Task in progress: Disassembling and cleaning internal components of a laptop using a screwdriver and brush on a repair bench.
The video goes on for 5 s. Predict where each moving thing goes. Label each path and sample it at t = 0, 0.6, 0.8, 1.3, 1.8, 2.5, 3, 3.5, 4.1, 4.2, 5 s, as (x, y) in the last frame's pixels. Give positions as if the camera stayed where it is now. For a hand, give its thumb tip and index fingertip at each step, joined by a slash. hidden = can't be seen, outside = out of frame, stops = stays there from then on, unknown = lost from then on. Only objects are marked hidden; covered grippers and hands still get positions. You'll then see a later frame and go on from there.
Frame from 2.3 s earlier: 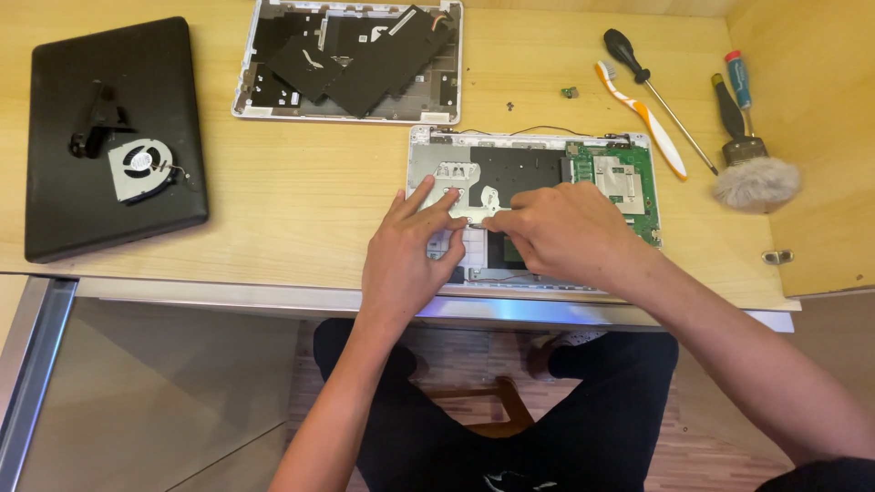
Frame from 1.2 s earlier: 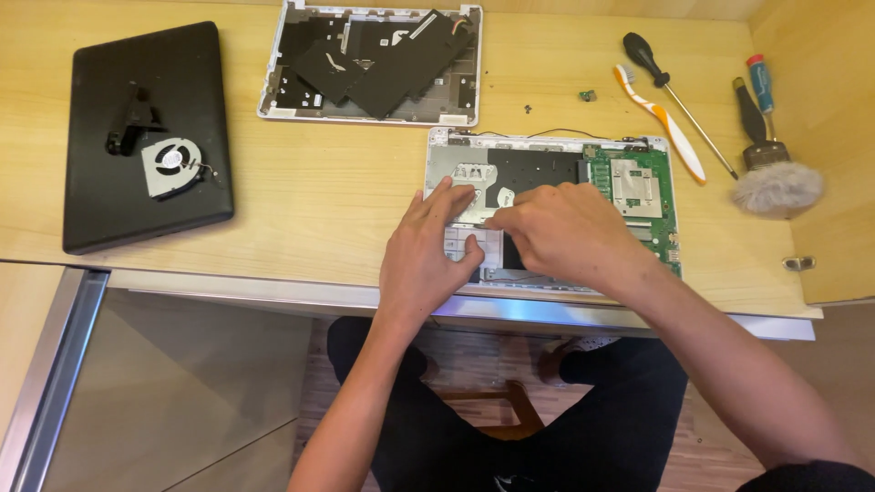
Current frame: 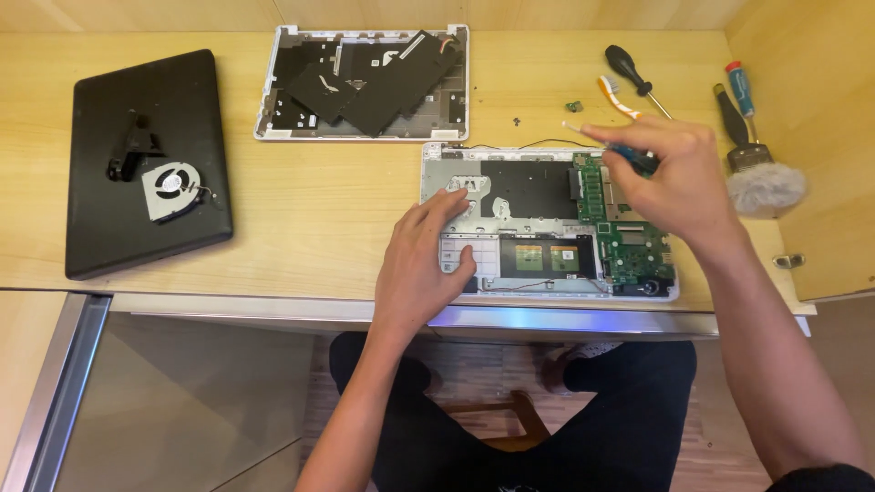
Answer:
small blue screwdriver with red cap: (622, 152) (590, 141) (582, 167) (589, 169) (574, 156) (567, 162) (593, 155) (591, 173) (573, 154) (570, 154) (539, 127)
left hand: (466, 248)/(464, 193) (475, 230)/(469, 225) (480, 214)/(476, 207) (542, 197)/(546, 191) (540, 196)/(541, 188) (527, 194)/(527, 189) (515, 191)/(525, 174) (517, 217)/(533, 160) (524, 199)/(539, 160) (526, 165)/(542, 140) (554, 144)/(557, 118)
right hand: (601, 155)/(581, 132) (580, 150)/(571, 133) (574, 176)/(565, 166) (581, 185)/(576, 168) (554, 173)/(557, 144) (539, 183)/(543, 174) (561, 179)/(564, 170) (558, 201)/(553, 198) (544, 183)/(546, 178) (543, 183)/(543, 179) (582, 116)/(575, 115)

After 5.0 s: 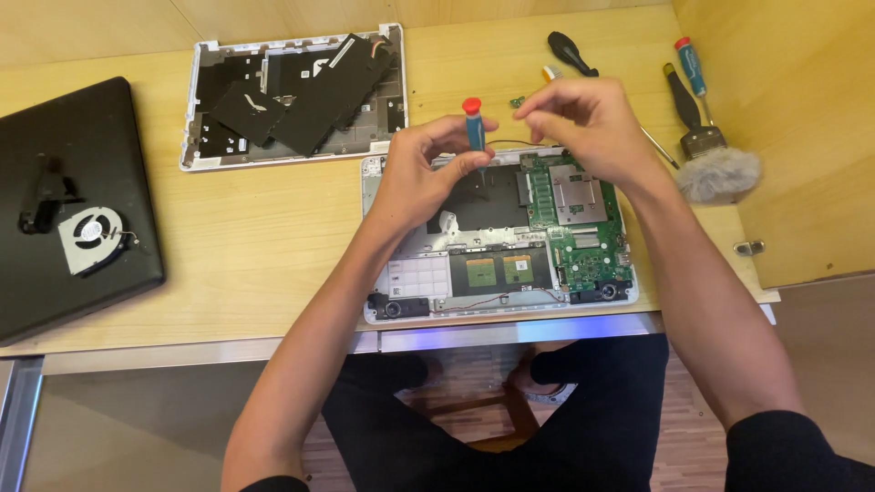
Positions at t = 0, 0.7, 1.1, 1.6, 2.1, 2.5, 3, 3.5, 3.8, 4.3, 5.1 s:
small blue screwdriver with red cap: (476, 138) (494, 159) (528, 143) (520, 156) (526, 158) (525, 161) (523, 165) (512, 164) (513, 156) (508, 174) (495, 180)
left hand: (493, 156)/(495, 126) (516, 204)/(492, 165) (493, 222)/(508, 182) (494, 224)/(509, 164) (488, 233)/(505, 170) (484, 237)/(503, 175) (480, 236)/(504, 181) (473, 231)/(499, 180) (459, 221)/(491, 186) (456, 220)/(482, 191) (450, 204)/(482, 193)
right hand: (525, 119)/(517, 118) (477, 175)/(484, 157) (517, 142)/(516, 138) (505, 165)/(508, 160) (507, 165)/(509, 165) (510, 169)/(510, 169) (501, 179)/(503, 178) (497, 173)/(495, 172) (499, 164)/(497, 164) (493, 181)/(492, 174) (478, 190)/(477, 183)

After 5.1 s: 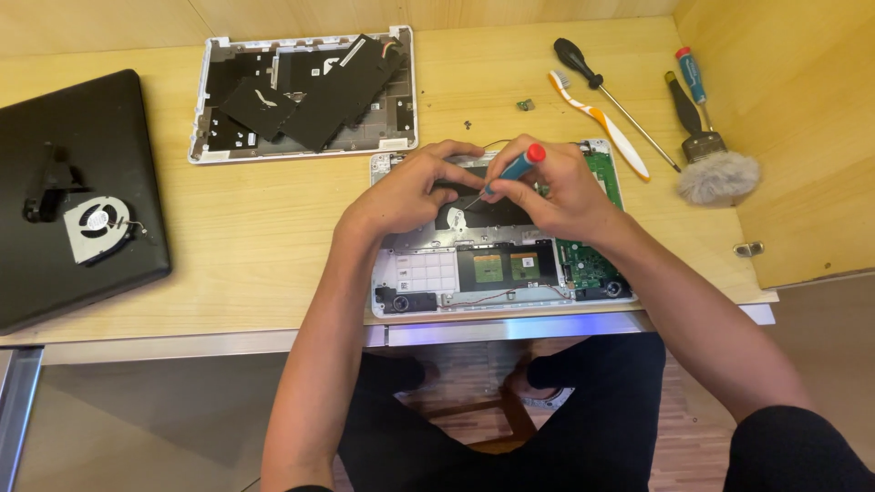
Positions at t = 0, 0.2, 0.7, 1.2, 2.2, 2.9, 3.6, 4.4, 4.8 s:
small blue screwdriver with red cap: (505, 175) (515, 167) (505, 168) (503, 154) (510, 168) (528, 146) (517, 170) (523, 148) (539, 139)
left hand: (457, 201)/(489, 190) (454, 198)/(489, 190) (457, 201)/(488, 191) (455, 198)/(488, 188) (453, 197)/(486, 184) (454, 200)/(469, 130) (451, 203)/(474, 139) (452, 209)/(482, 146) (451, 208)/(483, 148)
right hand: (487, 184)/(487, 177) (501, 174)/(500, 171) (491, 175)/(490, 171) (489, 157)/(491, 157) (496, 176)/(498, 168) (517, 147)/(516, 142) (500, 169)/(505, 167) (512, 151)/(517, 153) (533, 139)/(538, 145)

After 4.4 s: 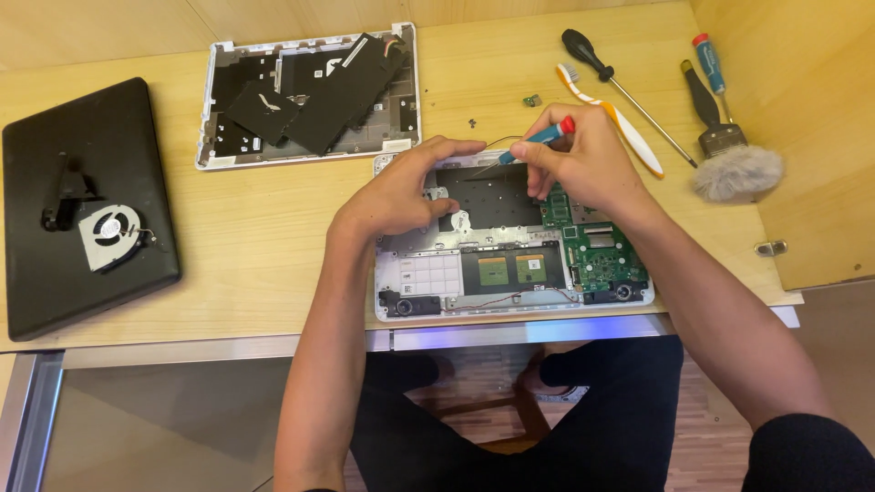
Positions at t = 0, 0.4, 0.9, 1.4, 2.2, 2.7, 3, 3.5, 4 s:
small blue screwdriver with red cap: (526, 148) (543, 138) (571, 127) (594, 125) (513, 141) (505, 131) (470, 113) (474, 118) (490, 116)
left hand: (454, 212)/(484, 146) (454, 211)/(485, 149) (454, 207)/(481, 135) (455, 207)/(479, 139) (455, 212)/(483, 141) (460, 210)/(483, 143) (461, 204)/(469, 156) (438, 192)/(460, 134) (440, 194)/(465, 139)
right hand: (515, 152)/(521, 153) (536, 138)/(543, 144) (558, 125)/(579, 136) (579, 124)/(595, 135) (500, 147)/(506, 148) (491, 130)/(504, 146) (450, 116)/(471, 125) (454, 122)/(472, 138) (468, 119)/(481, 129)

